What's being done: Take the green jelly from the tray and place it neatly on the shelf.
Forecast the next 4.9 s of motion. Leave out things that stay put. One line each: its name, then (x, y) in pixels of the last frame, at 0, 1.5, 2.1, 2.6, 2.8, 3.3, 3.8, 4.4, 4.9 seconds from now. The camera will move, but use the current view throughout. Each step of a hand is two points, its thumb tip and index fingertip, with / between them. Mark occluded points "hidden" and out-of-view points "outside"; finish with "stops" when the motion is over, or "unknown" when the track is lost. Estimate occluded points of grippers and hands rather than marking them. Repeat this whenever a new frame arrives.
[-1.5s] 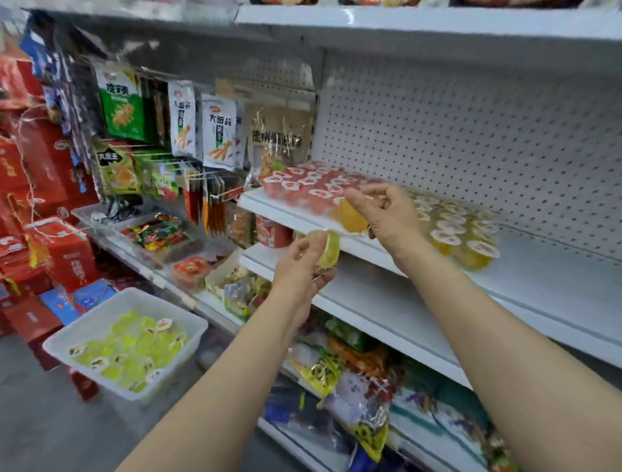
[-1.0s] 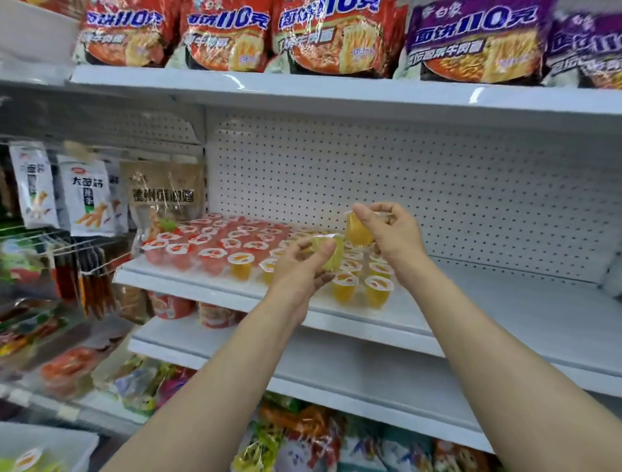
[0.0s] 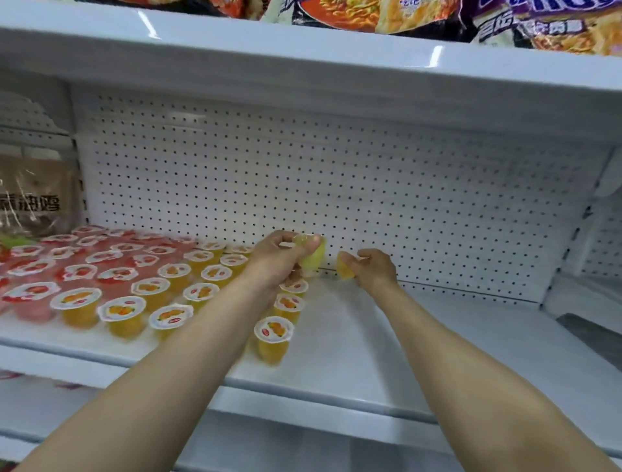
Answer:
green jelly cup: (311, 252) (362, 254) (373, 276) stops
left hand: (321, 237)/(306, 243) (368, 246)/(352, 238) (352, 286)/(345, 260) (349, 279)/(340, 256) (323, 260)/(315, 228) (100, 232)/(84, 216) outside outside outside
right hand: (338, 250)/(356, 253) (368, 241)/(366, 244) (368, 267)/(377, 264) (372, 263)/(388, 259) (353, 246)/(366, 233) (134, 224)/(155, 204) outside outside outside

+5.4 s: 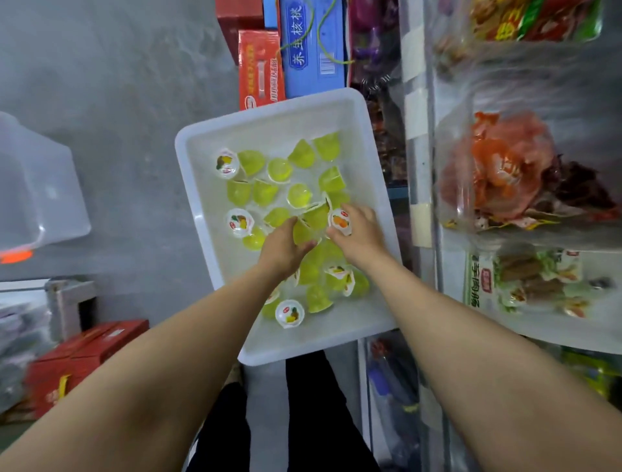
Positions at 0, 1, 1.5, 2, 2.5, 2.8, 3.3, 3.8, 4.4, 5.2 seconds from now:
orange jelly cup: (340, 222) (340, 251) outside hidden hidden hidden hidden hidden hidden hidden
green jelly cup: (301, 233) (290, 261) outside hidden hidden hidden hidden hidden hidden hidden
left hand: (316, 242)/(294, 218) (311, 261)/(297, 252) outside unknown
right hand: (328, 230)/(344, 207) (321, 246)/(340, 235) outside unknown

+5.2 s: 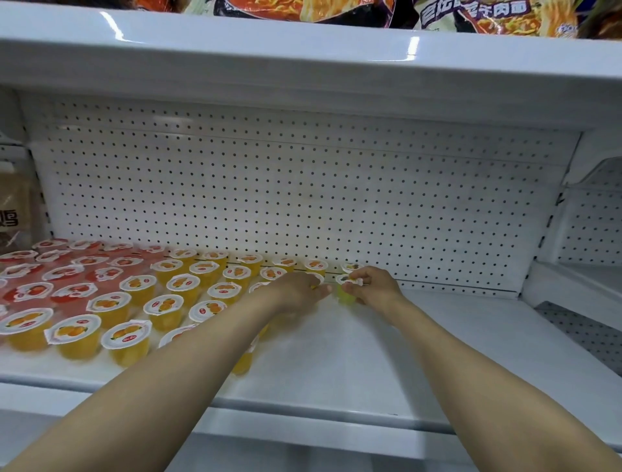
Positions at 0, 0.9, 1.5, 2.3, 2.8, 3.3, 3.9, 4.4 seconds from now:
left hand: (333, 283)/(320, 280) (124, 252)/(104, 231) outside outside outside outside outside outside
right hand: (342, 287)/(350, 279) (166, 238)/(184, 215) outside outside outside outside outside outside

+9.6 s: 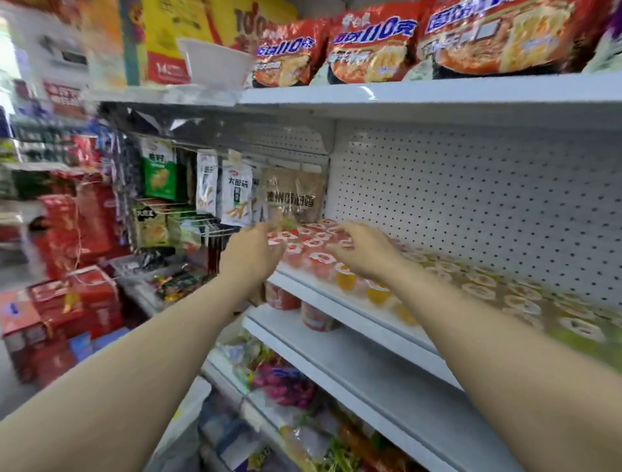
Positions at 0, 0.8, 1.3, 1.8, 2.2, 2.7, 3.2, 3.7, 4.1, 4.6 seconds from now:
green jelly cup: hidden hidden (171, 396) (171, 396) (159, 409) (156, 393) (147, 341) (195, 267) (336, 223) (589, 306)
green jelly cup: hidden hidden (126, 436) (126, 436) (134, 437) (124, 414) (100, 360) (141, 291) (284, 260) (500, 296)
left hand: (287, 241)/(272, 226) (83, 301)/(79, 287) (105, 370)/(96, 365) (132, 424)/(120, 426) (140, 433)/(129, 430) (134, 408)/(123, 410) (111, 357)/(99, 359) (147, 281)/(152, 287) (288, 248)/(291, 256) (518, 301)/(502, 291)
right hand: (325, 246)/(334, 230) (124, 290)/(138, 279) (148, 363)/(158, 359) (162, 404)/(165, 394) (156, 415)/(152, 410) (147, 397)/(153, 389) (134, 345)/(150, 335) (176, 262)/(201, 253) (316, 216)/(341, 212) (563, 289)/(595, 289)

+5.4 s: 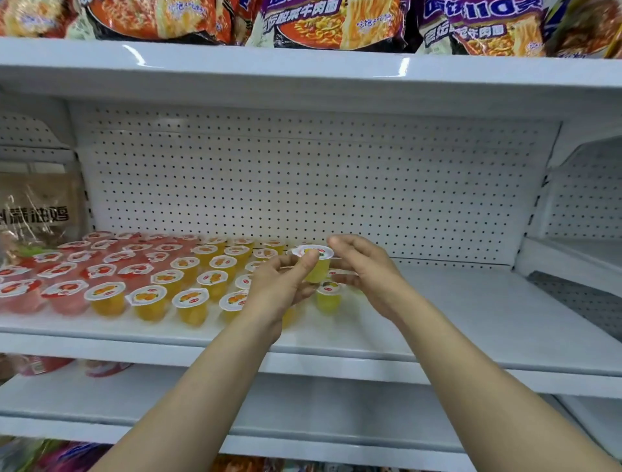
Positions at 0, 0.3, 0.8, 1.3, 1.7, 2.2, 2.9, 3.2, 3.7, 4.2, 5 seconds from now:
green jelly cup: (313, 263) (334, 264) (370, 290) (370, 296) (370, 299) hidden hidden hidden hidden hidden hidden
left hand: (316, 252)/(311, 261) (334, 240)/(329, 254) (345, 291)/(340, 287) (347, 298)/(338, 289) (326, 274)/(310, 256) (156, 250)/(136, 234) outside outside outside outside outside
right hand: (329, 244)/(327, 247) (343, 252)/(338, 248) (358, 284)/(372, 281) (361, 291)/(373, 291) (349, 260)/(357, 248) (200, 233)/(214, 218) outside outside outside outside outside

